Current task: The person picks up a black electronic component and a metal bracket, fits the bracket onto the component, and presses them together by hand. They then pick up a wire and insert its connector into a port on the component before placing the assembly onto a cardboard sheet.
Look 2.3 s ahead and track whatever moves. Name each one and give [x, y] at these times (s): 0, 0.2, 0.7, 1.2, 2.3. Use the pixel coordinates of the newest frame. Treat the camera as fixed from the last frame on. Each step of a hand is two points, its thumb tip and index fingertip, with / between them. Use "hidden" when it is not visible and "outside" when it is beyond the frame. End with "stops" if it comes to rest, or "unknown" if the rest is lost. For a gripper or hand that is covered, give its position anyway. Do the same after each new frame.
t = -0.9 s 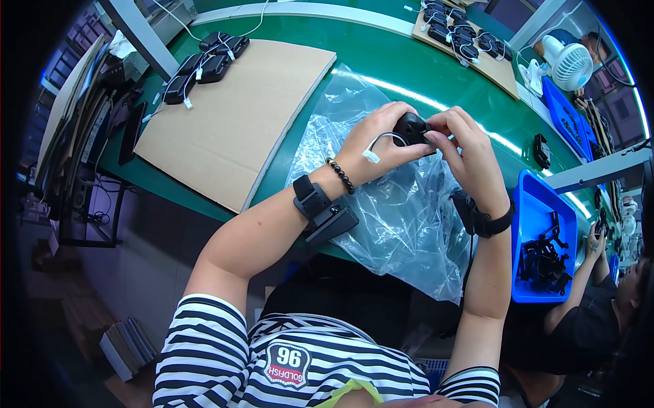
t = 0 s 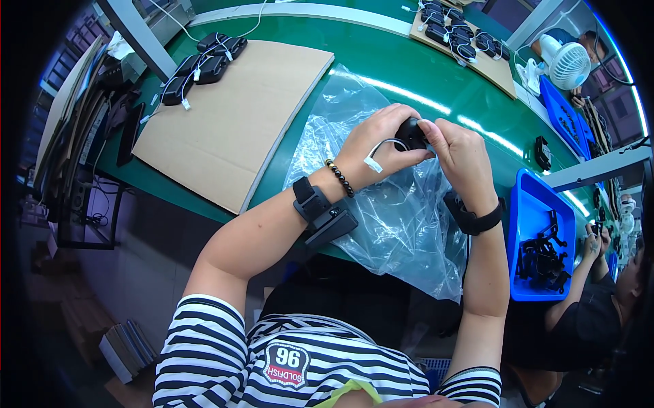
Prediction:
right hand: [424, 126]/[438, 138] [425, 122]/[436, 125] [430, 134]/[435, 125] [426, 134]/[442, 134] [430, 136]/[435, 125]

